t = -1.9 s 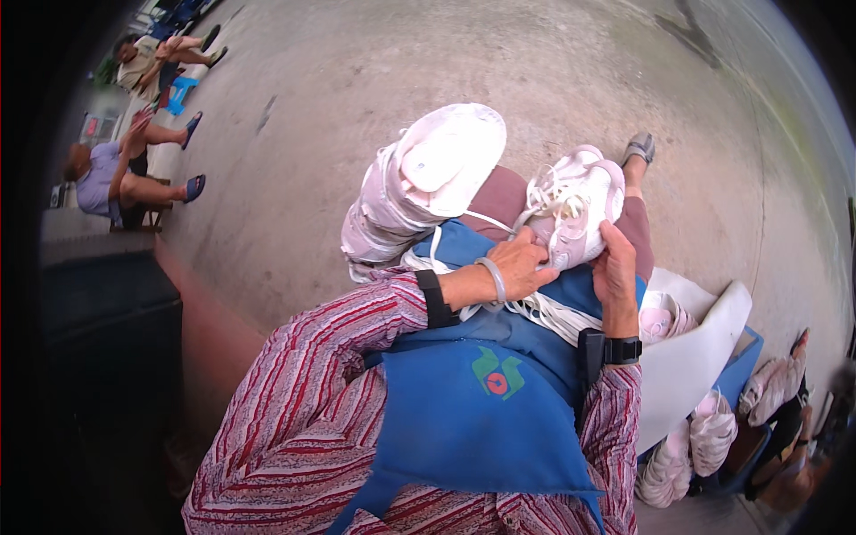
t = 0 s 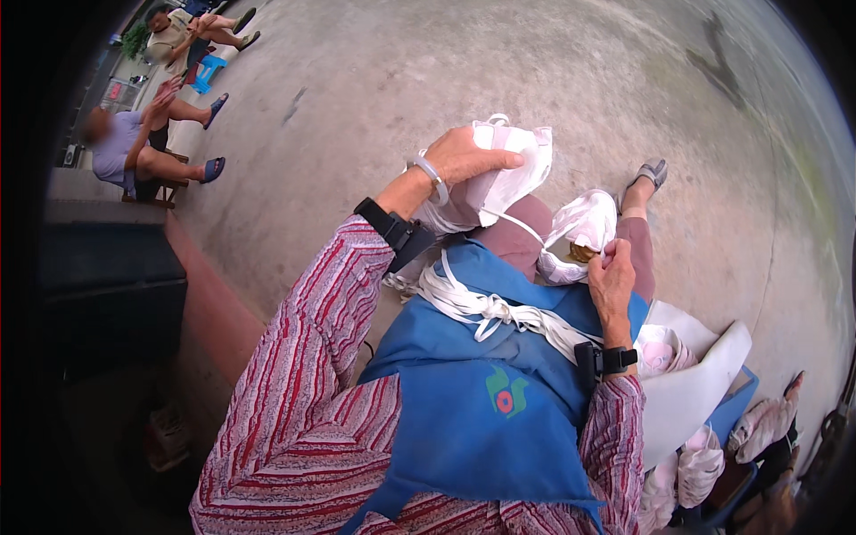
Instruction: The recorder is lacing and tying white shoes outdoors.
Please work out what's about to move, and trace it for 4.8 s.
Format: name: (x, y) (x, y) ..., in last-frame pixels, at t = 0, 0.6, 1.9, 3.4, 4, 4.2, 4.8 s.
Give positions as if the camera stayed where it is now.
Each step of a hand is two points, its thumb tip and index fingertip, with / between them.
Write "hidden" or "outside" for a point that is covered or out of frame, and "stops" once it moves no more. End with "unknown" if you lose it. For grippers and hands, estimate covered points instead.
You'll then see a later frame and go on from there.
white and pink mesh shoe upper: (579, 230) (583, 229) (595, 232) (600, 228) (603, 232) (606, 235) (601, 230)
left hand: (507, 147)/(494, 147) (497, 181)/(463, 177) (563, 232)/(577, 204) (559, 277)/(577, 253) (561, 270)/(574, 251) (563, 269)/(574, 244) (555, 282)/(563, 256)
right hand: (600, 257)/(609, 253) (599, 257)/(606, 253) (587, 257)/(607, 251) (592, 266)/(604, 254) (600, 263)/(614, 250) (592, 268)/(609, 252) (587, 274)/(603, 252)

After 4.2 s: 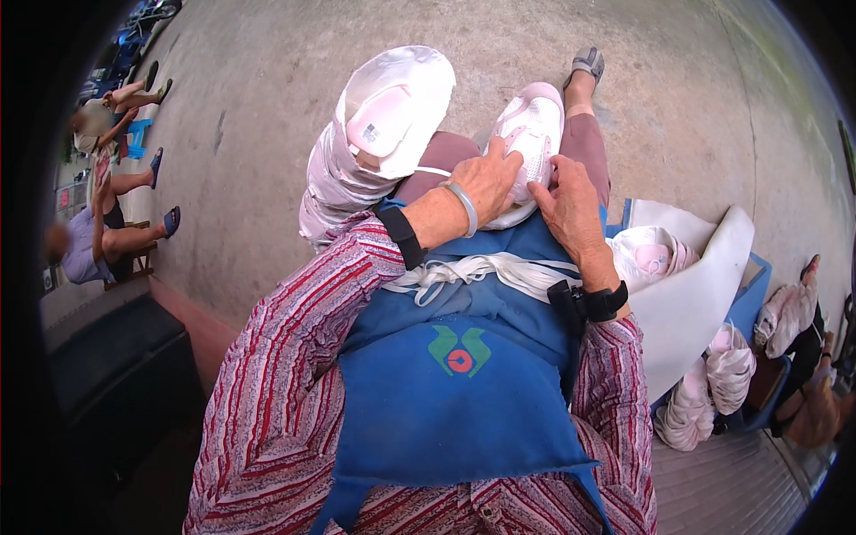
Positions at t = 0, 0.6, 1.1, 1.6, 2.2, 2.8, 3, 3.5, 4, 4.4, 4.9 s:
white and pink mesh shoe upper: (530, 144) (521, 141) (515, 143) (520, 148) (523, 147) (512, 153) stops
flat white shoelace: hidden hidden hidden hidden hidden (548, 267) (545, 267) (572, 250) (627, 261) (585, 186) (434, 220)
left hand: (507, 195)/(510, 165) (503, 212)/(503, 182) (501, 208)/(495, 181) (509, 175)/(495, 145) (501, 186)/(495, 171) (504, 220)/(489, 216) (495, 236)/(487, 232) (466, 258)/(470, 248) (441, 291)/(450, 272) (537, 240)/(541, 186) (475, 106)/(494, 160)
right hand: (539, 186)/(554, 162) (535, 193)/(546, 164) (529, 184)/(535, 158) (538, 222)/(544, 218) (535, 202)/(549, 193) (567, 274)/(567, 264) (568, 273)/(566, 262) (646, 243)/(643, 246) (770, 249)/(763, 249) (693, 198)/(686, 186) (486, 214)/(494, 139)

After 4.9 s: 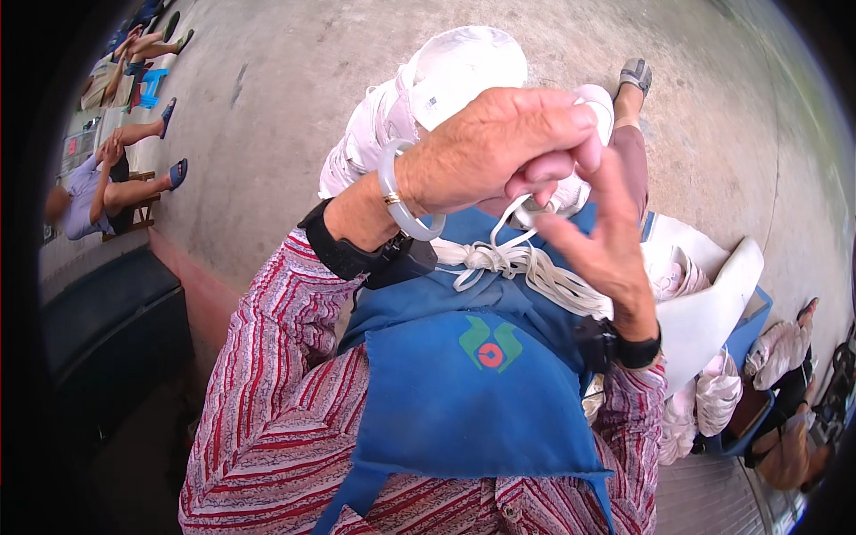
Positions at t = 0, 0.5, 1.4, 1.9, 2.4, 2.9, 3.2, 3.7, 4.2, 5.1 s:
flat white shoelace: (511, 214) (553, 165) (557, 132) (555, 152) (557, 154) (569, 155) (594, 183) (589, 182) (592, 186) (565, 189)
left hand: (579, 107)/(583, 165) (366, 8)/(377, 27) (260, 33)/(294, 26) (489, 104)/(492, 114) (474, 146)/(460, 143) (515, 135)/(528, 139) (565, 156)/(545, 151) (557, 173)/(540, 171) (559, 177)/(544, 174) (525, 124)/(535, 128)
right hand: (545, 213)/(568, 139) (639, 232)/(630, 244) (782, 254)/(772, 255) (591, 213)/(601, 204) (629, 276)/(630, 241) (653, 213)/(660, 199) (639, 242)/(635, 221) (610, 200)/(617, 193) (636, 205)/(637, 202) (628, 203)/(631, 195)

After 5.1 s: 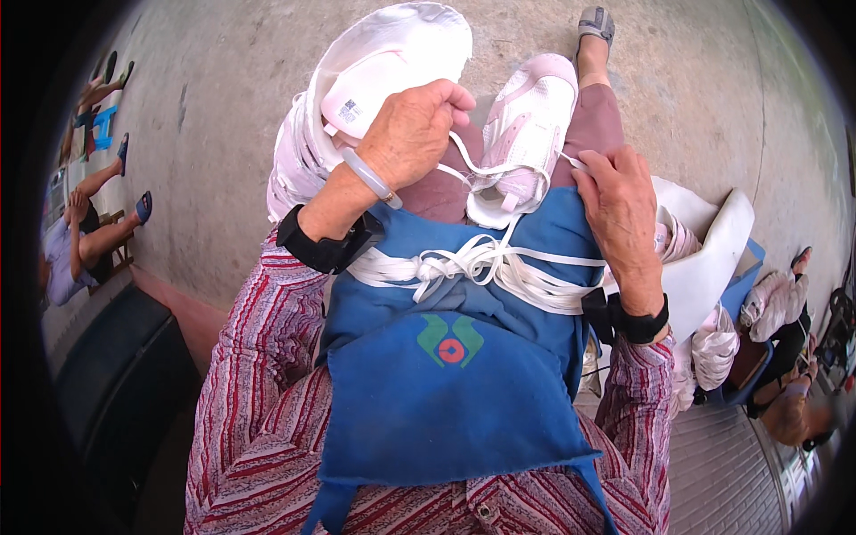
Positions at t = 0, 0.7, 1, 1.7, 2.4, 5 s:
flat white shoelace: (508, 169) (524, 170) (524, 169) (521, 168) (523, 167) (483, 170)
left hand: (449, 104)/(465, 105) (518, 130)/(513, 120) (530, 126)/(528, 115) (538, 129)/(537, 117) (532, 124)/(531, 114) (492, 102)/(486, 99)
right hand: (586, 174)/(589, 164) (575, 154)/(574, 150) (567, 139)/(568, 132) (565, 139)/(567, 135) (565, 138)/(567, 133) (536, 135)/(529, 107)

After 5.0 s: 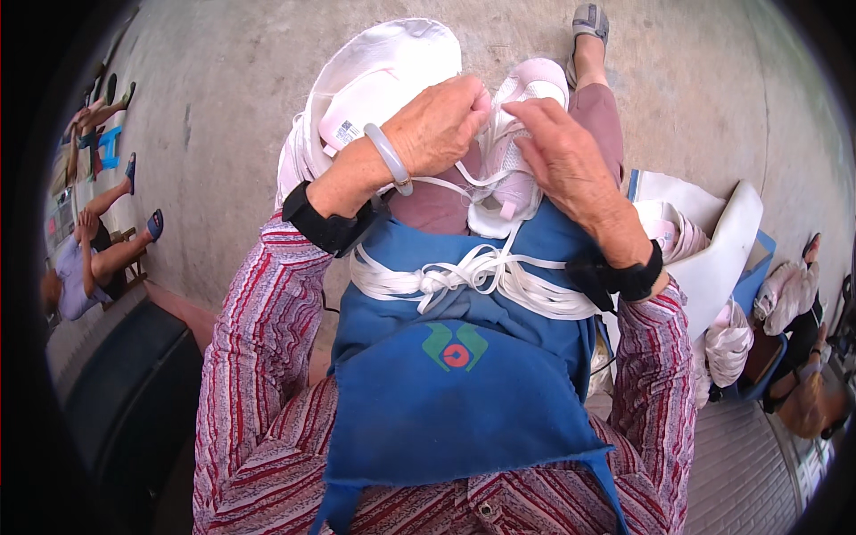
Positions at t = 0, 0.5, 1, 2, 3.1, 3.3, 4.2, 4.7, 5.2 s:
white and pink mesh shoe upper: (515, 144) (511, 149) (501, 115) (501, 115) (514, 142) (511, 144) (497, 134) stops
flat white shoelace: (479, 179) (462, 159) (469, 181) (483, 173) (245, 136) (190, 169) (459, 169) (425, 154) (480, 190)
left hand: (483, 112)/(478, 109) (459, 101)/(468, 98) (451, 97)/(473, 113) (482, 141)/(492, 143) unknown
right hand: (530, 141)/(520, 113) (518, 143)/(518, 135) (495, 164)/(477, 161) (508, 125)/(493, 113) (548, 144)/(545, 122) (532, 157)/(540, 128) (475, 165)/(459, 143) (520, 146)/(497, 147) (579, 164)/(544, 166)

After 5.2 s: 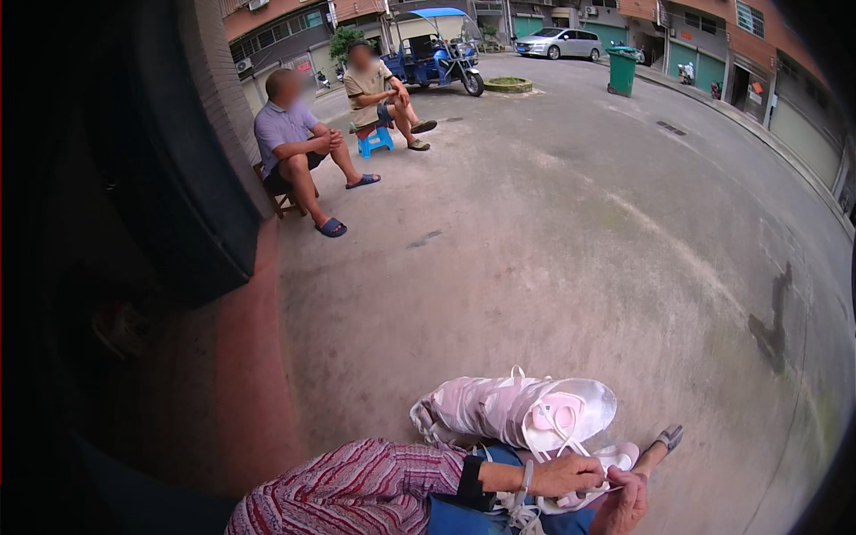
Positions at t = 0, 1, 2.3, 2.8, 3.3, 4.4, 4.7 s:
white and pink mesh shoe upper: (609, 463) (609, 463) (593, 470) stops
flat white shoelace: (588, 476) (598, 450) (598, 463) stops
left hand: (600, 481)/(597, 484) (590, 419)/(587, 420) (594, 447)/(586, 443) (604, 444)/(599, 440) (588, 454)/(581, 453) (591, 451)/(584, 448) (595, 448)/(587, 448)
right hand: (634, 482)/(621, 479) (599, 499)/(612, 495) (609, 477)/(612, 482) (627, 478)/(629, 473) (614, 486)/(613, 482) (611, 479)/(611, 478) (614, 478)/(614, 477)

